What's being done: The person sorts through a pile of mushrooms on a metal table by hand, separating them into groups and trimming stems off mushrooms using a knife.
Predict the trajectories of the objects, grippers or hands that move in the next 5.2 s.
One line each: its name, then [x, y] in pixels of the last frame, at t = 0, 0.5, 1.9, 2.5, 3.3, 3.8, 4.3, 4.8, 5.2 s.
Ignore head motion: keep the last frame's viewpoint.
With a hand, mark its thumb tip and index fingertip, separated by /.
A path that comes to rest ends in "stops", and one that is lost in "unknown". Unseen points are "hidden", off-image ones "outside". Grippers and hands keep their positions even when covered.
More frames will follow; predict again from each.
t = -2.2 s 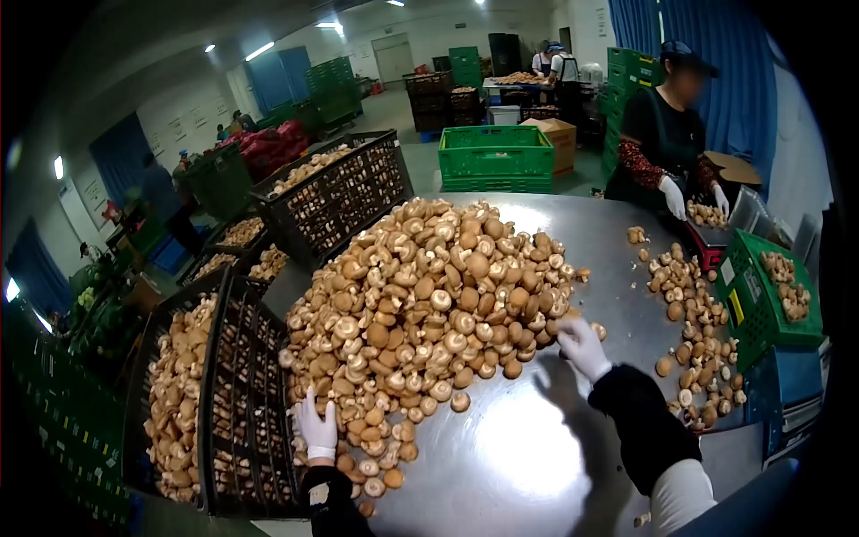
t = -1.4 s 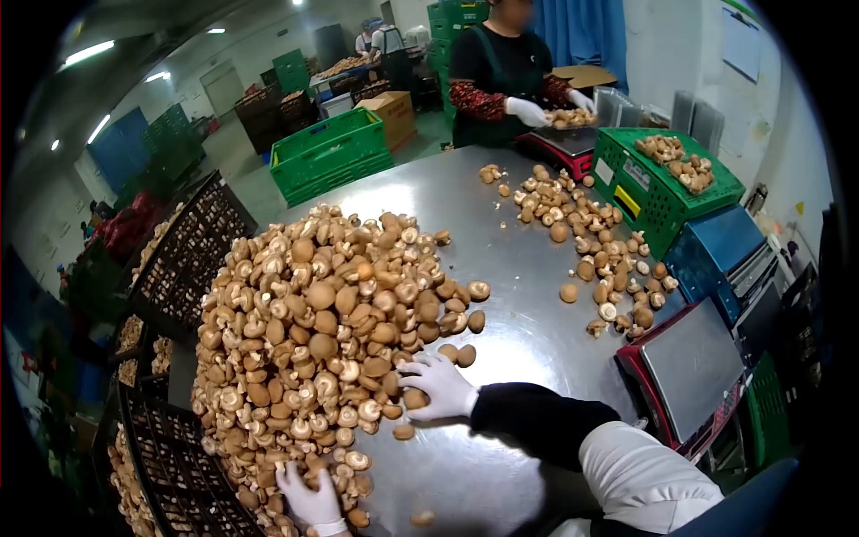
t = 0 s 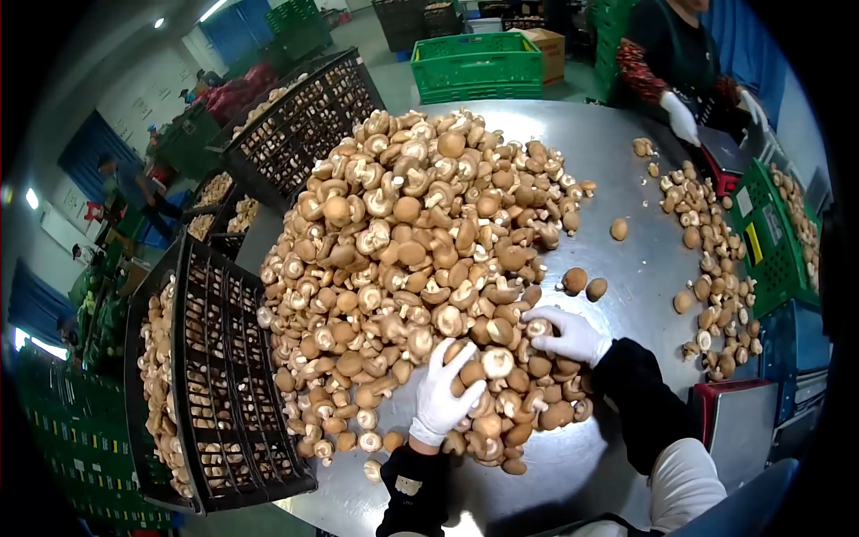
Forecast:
brown mushroom: hidden hidden [579, 474] [564, 492] outside outside outside [478, 492] hidden
bunch of mushrooms: [507, 383] [509, 418] [509, 418] [509, 418] [509, 418] [509, 418] [509, 418] hidden hidden
cluster of brown mushrooms: hidden hidden hidden hidden [577, 475] [577, 475] [577, 475] [566, 479] [574, 450]
left hand: [481, 385]/[471, 347] [343, 424]/[335, 403] [573, 511]/[585, 492] [566, 515]/[552, 482] outside/[547, 529] outside outside/[507, 528] [488, 501]/[465, 481] [577, 487]/[570, 462]
right hand: [533, 346]/[525, 319] [615, 269]/[611, 260] [607, 452]/[603, 447] [577, 492]/[579, 487] outside outside [577, 524]/[576, 529] [517, 516]/[511, 491] [571, 467]/[571, 442]

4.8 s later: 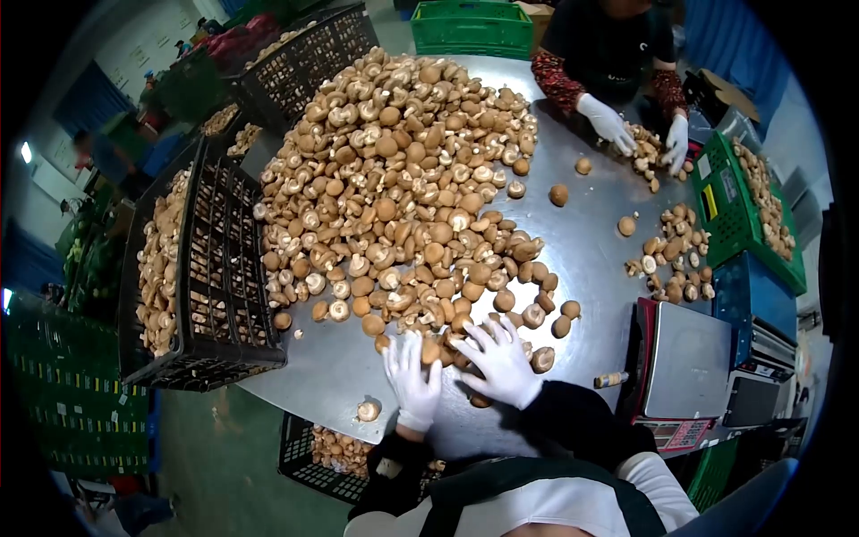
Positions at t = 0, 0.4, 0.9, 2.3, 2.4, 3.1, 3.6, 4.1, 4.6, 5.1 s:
cluster of brown mushrooms: [510, 346] [520, 329] [547, 327] [541, 297] [563, 277] [602, 246] stops
gathered batch of mushrooms: hidden hidden hidden hidden hidden hidden hidden hidden [506, 281] [529, 290]
left hand: [438, 362]/[417, 335] [522, 362]/[513, 331] [510, 300]/[512, 288] [429, 347]/[414, 325] [435, 351]/[420, 329] [482, 253]/[469, 217] [478, 358]/[482, 335] [428, 397]/[415, 378] [436, 386]/[414, 362] [495, 336]/[483, 305]
right hand: [464, 376]/[457, 343] [516, 340]/[515, 315] [583, 313]/[584, 299] [532, 350]/[523, 331] [560, 324]/[550, 301] [490, 242]/[494, 216] [537, 342]/[533, 333] [502, 244]/[499, 232] [409, 345]/[400, 307] [525, 307]/[531, 283]

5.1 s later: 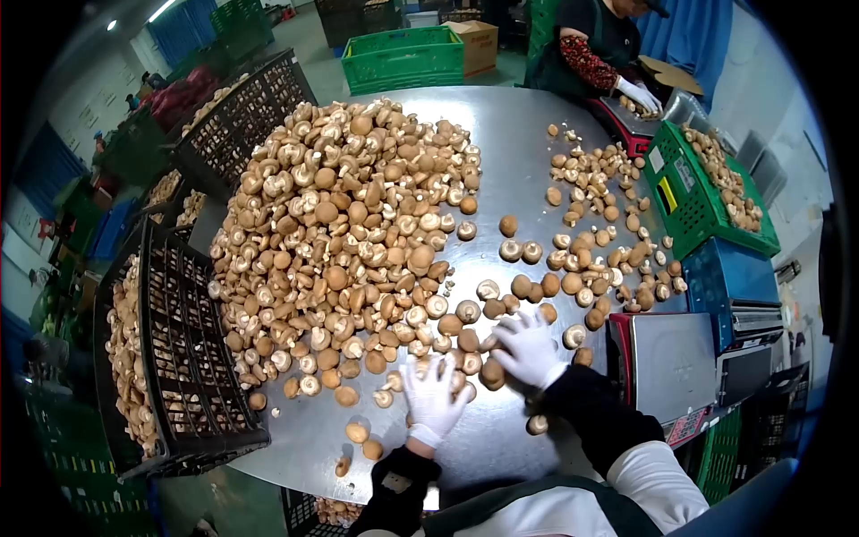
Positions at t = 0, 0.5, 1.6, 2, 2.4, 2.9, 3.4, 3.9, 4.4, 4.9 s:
gathered batch of mushrooms: [494, 342] [505, 349] [524, 350] [524, 350] [524, 350] [524, 350] [517, 365] [519, 356] [568, 263] [612, 253]
left hand: [468, 388]/[451, 360] [452, 377]/[438, 350] [503, 412]/[499, 400] [504, 408]/[499, 404] [428, 408]/[428, 407] [327, 497]/[282, 480] [413, 436]/[371, 396] [500, 393]/[477, 336] [556, 269]/[544, 251] [488, 279]/[493, 269]
right hand: [494, 355]/[496, 330] [479, 323]/[466, 314] [493, 458]/[482, 450] [527, 416]/[524, 409] [533, 414]/[531, 406] [544, 449]/[555, 411] [515, 441]/[539, 381] [519, 409]/[564, 363] [568, 283]/[600, 253] [546, 340]/[538, 322]

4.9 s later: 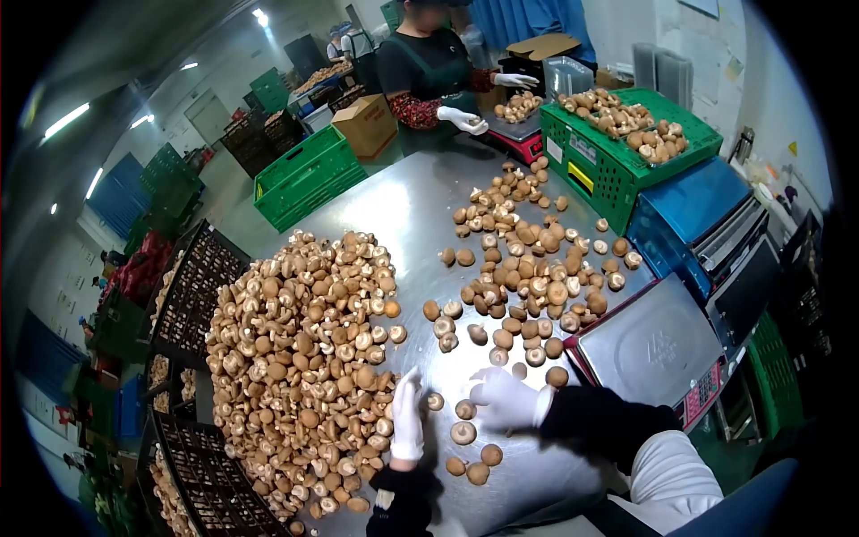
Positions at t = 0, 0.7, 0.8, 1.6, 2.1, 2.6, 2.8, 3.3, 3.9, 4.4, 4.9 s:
gathered batch of mushrooms: [521, 298] [526, 301] [526, 292] [514, 250] [513, 260] stops
double handful of mushrooms: hidden hidden hidden hidden hidden hidden [375, 418] [403, 444] [417, 461] [423, 462] [447, 469]
left hand: [409, 383]/[416, 368] [384, 485]/[386, 473] [384, 489]/[385, 477] [390, 485]/[383, 475] [385, 474]/[375, 464] [332, 452]/[318, 442] [360, 421]/[333, 407] [394, 474]/[379, 460] [425, 490]/[413, 473] [386, 511]/[363, 502] [413, 486]/[410, 470]
right hand: [487, 411]/[471, 399] [499, 353]/[503, 350] [495, 340]/[496, 335] [513, 273]/[509, 267] [446, 355]/[437, 353] [394, 349]/[392, 342] [369, 407]/[352, 385] [416, 436]/[405, 433] [441, 478]/[415, 471] [428, 444]/[411, 426] [458, 460]/[443, 452]

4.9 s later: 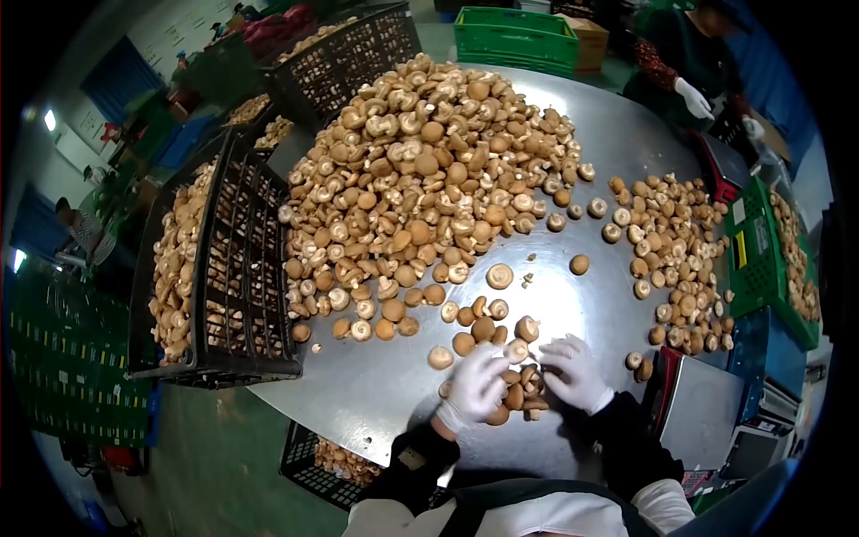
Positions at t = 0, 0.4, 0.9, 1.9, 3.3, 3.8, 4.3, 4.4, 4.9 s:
double handful of mushrooms: [513, 376] [503, 369] [509, 381] [516, 380] [656, 272] [656, 272] [656, 272] hidden hidden
small handful of mushrooms: hidden hidden hidden hidden [499, 315] [502, 346] [584, 325] [628, 298] [629, 281]
left hand: [495, 373]/[506, 355] [467, 324]/[458, 305] [510, 413]/[521, 388] [492, 435]/[500, 374] [513, 324]/[504, 277] [500, 376]/[516, 316] [590, 346]/[610, 291] [629, 322]/[644, 264] [480, 341]/[473, 307]
right hand: [545, 376]/[541, 358] [481, 312]/[487, 282] [532, 403]/[528, 381] [531, 428]/[547, 368] [541, 314]/[545, 278] [524, 378]/[530, 328] [596, 347]/[612, 303] [638, 318]/[666, 275] [597, 362]/[607, 336]

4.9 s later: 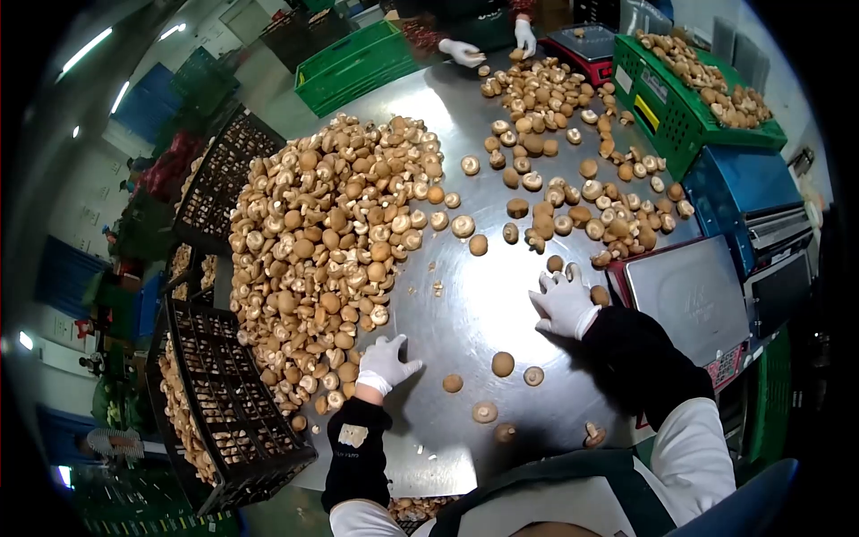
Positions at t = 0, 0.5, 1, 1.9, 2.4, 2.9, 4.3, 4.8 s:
small brown mushroom: [452, 383] [455, 371] [508, 418] [547, 291] hidden hidden hidden hidden
round brown mushroom: [502, 364] [507, 371] [563, 438] [605, 434] [609, 436] [603, 370] hidden hidden
left hand: [421, 362]/[403, 337] [467, 392]/[466, 372] [511, 441]/[523, 416] [555, 310]/[534, 289] [605, 434]/[609, 412] [555, 368]/[558, 354] [452, 401]/[443, 382] [455, 401]/[447, 382]
right hand: [538, 323]/[537, 293] [507, 383]/[497, 360] [560, 453]/[547, 436] [602, 445]/[596, 419] [621, 461]/[611, 441] [596, 377]/[593, 359] [448, 221]/[435, 209] [489, 163]/[490, 159]

